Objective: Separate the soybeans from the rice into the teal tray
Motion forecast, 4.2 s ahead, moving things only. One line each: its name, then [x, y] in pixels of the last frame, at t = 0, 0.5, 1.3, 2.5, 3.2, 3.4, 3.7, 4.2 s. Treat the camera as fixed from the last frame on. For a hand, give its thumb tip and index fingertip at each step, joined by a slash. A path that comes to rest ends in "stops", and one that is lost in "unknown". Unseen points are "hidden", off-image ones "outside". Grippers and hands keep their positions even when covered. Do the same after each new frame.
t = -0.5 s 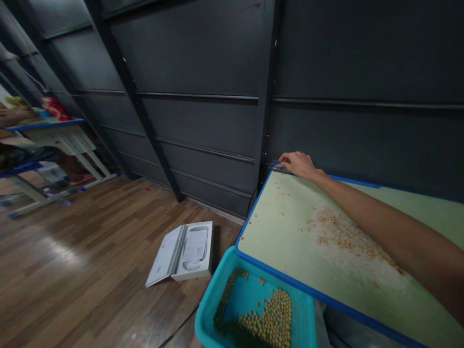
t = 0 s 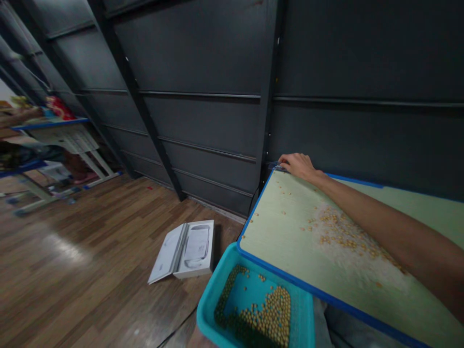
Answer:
teal plastic tray: hidden [256, 304] [267, 301] [270, 309] [269, 308] [269, 308] [269, 308] [273, 310]
clear plastic protractor: [278, 166] [273, 178] [255, 223] [279, 205] [297, 212] [295, 216] [296, 210] [293, 217]
right hand: [281, 164]/[279, 163] [279, 177]/[274, 175] [268, 219]/[260, 215] [290, 200]/[283, 197] [306, 209]/[298, 206] [305, 213]/[296, 209] [305, 208]/[297, 203] [301, 215]/[292, 210]

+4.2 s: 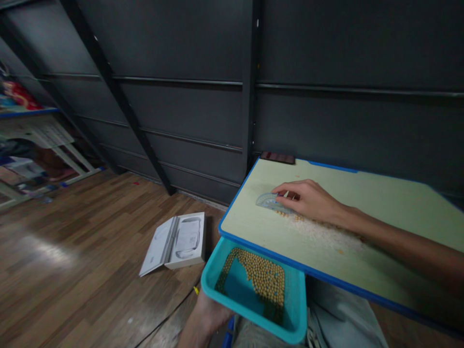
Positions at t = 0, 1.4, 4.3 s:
teal plastic tray: [254, 286] [257, 290] [287, 290]
clear plastic protractor: [272, 202] [259, 213] [365, 191]
left hand: [232, 265]/[243, 267] [231, 265]/[239, 273] [273, 300]/[274, 275]
right hand: [279, 199]/[272, 195] [269, 211]/[260, 206] [374, 193]/[370, 187]

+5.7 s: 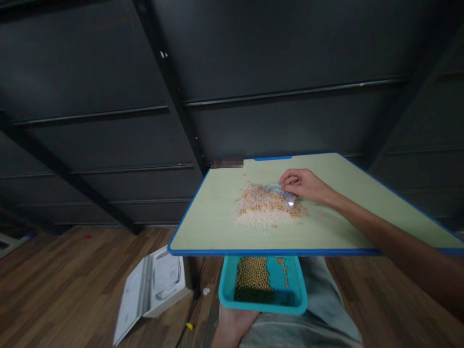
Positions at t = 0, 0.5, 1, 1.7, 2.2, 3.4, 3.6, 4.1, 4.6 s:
clear plastic protractor: [281, 193] [274, 195] [271, 199] [268, 217] [267, 221] [263, 235] [263, 237] [263, 237] [264, 217]
left hand: [241, 282]/[241, 269] [237, 275]/[243, 273] [239, 274]/[247, 275] [240, 274]/[252, 260] [237, 273]/[251, 261] [238, 273]/[248, 259] [237, 272]/[249, 259] [239, 272]/[250, 259] [239, 273]/[248, 269]
right hand: [281, 190]/[281, 187] [278, 193]/[277, 189] [275, 195]/[273, 193] [271, 213]/[263, 210] [270, 218]/[261, 214] [268, 231]/[257, 225] [268, 234]/[258, 228] [268, 235]/[256, 227] [270, 216]/[258, 212]

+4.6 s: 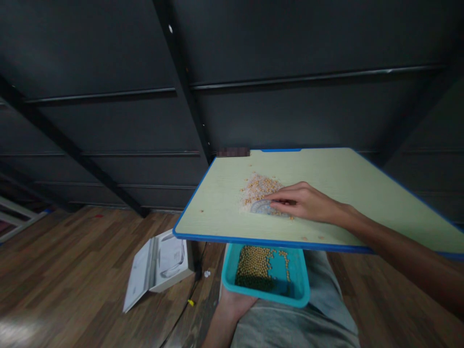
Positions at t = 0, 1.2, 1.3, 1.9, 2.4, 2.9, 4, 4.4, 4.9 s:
clear plastic protractor: [269, 208] [266, 218] [266, 222] [266, 223] [269, 206] [271, 194] [269, 217] [269, 223] [269, 229]
left hand: [240, 260]/[249, 257] [239, 259]/[253, 250] [239, 260]/[252, 249] [241, 261]/[252, 249] [238, 261]/[250, 250] [239, 261]/[251, 248] stops
right hand: [276, 208]/[263, 202] [272, 217]/[260, 210] [272, 220]/[260, 213] [271, 221]/[261, 215] [275, 204]/[264, 199] [277, 193]/[268, 187] [273, 215]/[262, 208] [273, 221]/[263, 215] [275, 229]/[263, 219]

